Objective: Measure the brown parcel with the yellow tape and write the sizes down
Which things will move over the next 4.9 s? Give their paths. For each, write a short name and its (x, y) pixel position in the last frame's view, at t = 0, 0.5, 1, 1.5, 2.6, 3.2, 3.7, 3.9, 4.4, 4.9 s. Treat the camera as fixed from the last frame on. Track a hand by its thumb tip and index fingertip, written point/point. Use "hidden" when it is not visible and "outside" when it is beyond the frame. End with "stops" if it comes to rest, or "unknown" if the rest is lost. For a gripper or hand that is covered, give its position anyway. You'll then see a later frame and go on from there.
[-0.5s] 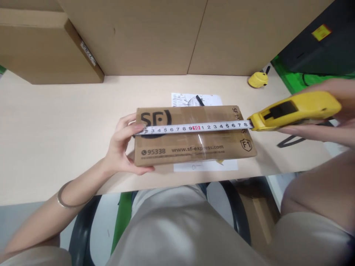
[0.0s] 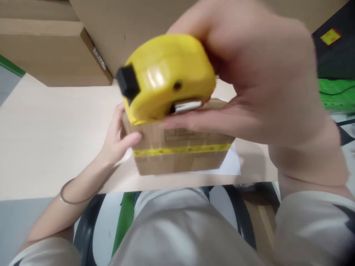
brown cardboard parcel: (180, 144) (176, 142) (174, 142) (166, 144) (169, 145) stops
yellow tape measure with black strap: (168, 78) (173, 143) (166, 147) stops
black pen: (213, 118) (211, 115) (211, 114) (237, 118) (236, 117) (237, 116) stops
left hand: (141, 138)/(138, 109) (148, 116)/(156, 116) (142, 117)/(155, 119) (135, 119)/(150, 117) (138, 120)/(151, 119) (139, 119)/(151, 120) (137, 120)/(152, 122) (135, 120)/(149, 121) stops

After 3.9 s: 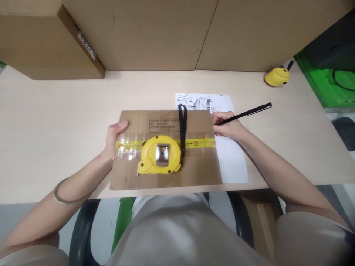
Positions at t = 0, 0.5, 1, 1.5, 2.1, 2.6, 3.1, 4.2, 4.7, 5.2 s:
brown cardboard parcel: (167, 148) (167, 148) (167, 148) (168, 147) (167, 149) (168, 150) (169, 152) (170, 151) (158, 156) (168, 150)
yellow tape measure with black strap: (161, 154) (161, 154) (161, 154) (161, 154) (161, 154) (146, 158) (133, 137) (153, 138) (214, 194) (196, 133)
black pen: (244, 115) (244, 114) (244, 113) (244, 111) (191, 107) (191, 107) (191, 107) (191, 107) (191, 107) hidden
left hand: (127, 120)/(145, 120) (125, 121)/(145, 121) (126, 121)/(144, 120) (125, 121)/(146, 121) (108, 127)/(135, 130) (97, 119)/(137, 130) (120, 132)/(133, 127) (115, 128)/(137, 124) (153, 219)/(160, 198) (178, 207)/(193, 191)
right hand: (203, 130)/(216, 127) (203, 130)/(217, 128) (204, 129)/(217, 127) (205, 129)/(217, 126) (214, 105)/(212, 112) (145, 177)/(137, 128) (126, 153)/(115, 122) (153, 146)/(135, 127) (206, 197)/(196, 191) (196, 140)/(173, 131)

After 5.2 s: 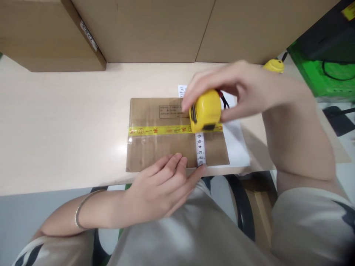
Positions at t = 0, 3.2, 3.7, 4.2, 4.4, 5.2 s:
brown cardboard parcel: (176, 132) (198, 131) (189, 146) (178, 142) (178, 141) (173, 141)
yellow tape measure with black strap: (205, 111) (199, 100) (226, 43) (173, 118) stops
black pen: (196, 96) (196, 96) (196, 96) (196, 96) (196, 96) (246, 104)
left hand: (188, 185)/(201, 169) (149, 167)/(120, 105) (134, 117)/(144, 105) (141, 119)/(144, 116) (140, 119)/(142, 116) (133, 113)/(139, 109)
right hand: (204, 119)/(184, 110) (199, 123)/(192, 98) unknown

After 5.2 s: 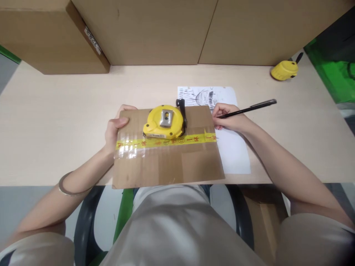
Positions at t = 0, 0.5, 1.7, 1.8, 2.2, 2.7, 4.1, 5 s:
yellow tape measure with black strap: (165, 122) (165, 122) (165, 122) (165, 122) (165, 122) (165, 122) (164, 122) (159, 137)
black pen: (246, 110) (246, 109) (247, 105) (248, 105) (249, 107) (250, 107) (203, 99) (203, 99)
left hand: (127, 116)/(134, 112) (127, 117)/(136, 113) (125, 118)/(135, 114) (125, 118)/(135, 115) (124, 118)/(135, 117) (126, 118)/(136, 118) (108, 115)/(135, 123) (128, 135)/(135, 125)
right hand: (204, 123)/(215, 119) (204, 124)/(218, 121) (206, 123)/(218, 121) (207, 124)/(219, 121) (208, 122)/(220, 121) (209, 122)/(220, 121) (163, 132)/(163, 116) (154, 148)/(137, 128)

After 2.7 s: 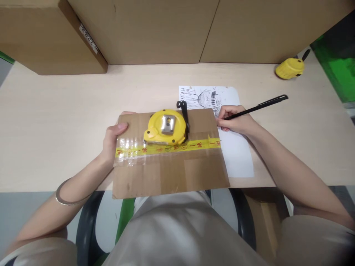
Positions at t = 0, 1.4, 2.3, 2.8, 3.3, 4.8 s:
brown cardboard parcel: (170, 151) (173, 152) (173, 153) (172, 149) (175, 159) (172, 149)
yellow tape measure with black strap: (166, 127) (166, 125) (164, 141) (254, 136) hidden (212, 169)
black pen: (255, 109) (210, 100) stops
left hand: (125, 122)/(136, 121) (106, 120)/(135, 128) (128, 141)/(135, 129) (128, 140)/(138, 126) (107, 130)/(131, 116) (196, 224)/(186, 194)
right hand: (211, 124)/(223, 122) (165, 138)/(165, 119) (156, 155)/(138, 134) (239, 150)/(239, 126) unknown

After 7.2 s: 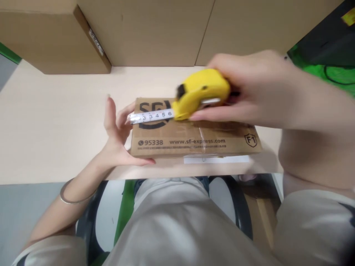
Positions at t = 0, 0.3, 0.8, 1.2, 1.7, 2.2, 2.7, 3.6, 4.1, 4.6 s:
brown cardboard parcel: (194, 129) (188, 134) (177, 133) (174, 133) (169, 129) stops
yellow tape measure with black strap: (202, 92) (137, 72) (171, 134) (164, 130) stops
black pen: (206, 96) (208, 98) (210, 101) (211, 103) (247, 109) (240, 110) (242, 111) (243, 109) stops
left hand: (152, 168)/(111, 104) (147, 151)/(129, 97) (144, 116)/(150, 113) (140, 116)/(147, 103) (136, 111)/(151, 107) stops
right hand: (197, 119)/(208, 98) (133, 103)/(130, 65) (159, 130)/(167, 121) (215, 104)/(220, 109) (209, 117)/(218, 114) (203, 124)/(213, 120) (204, 124)/(215, 120) stops

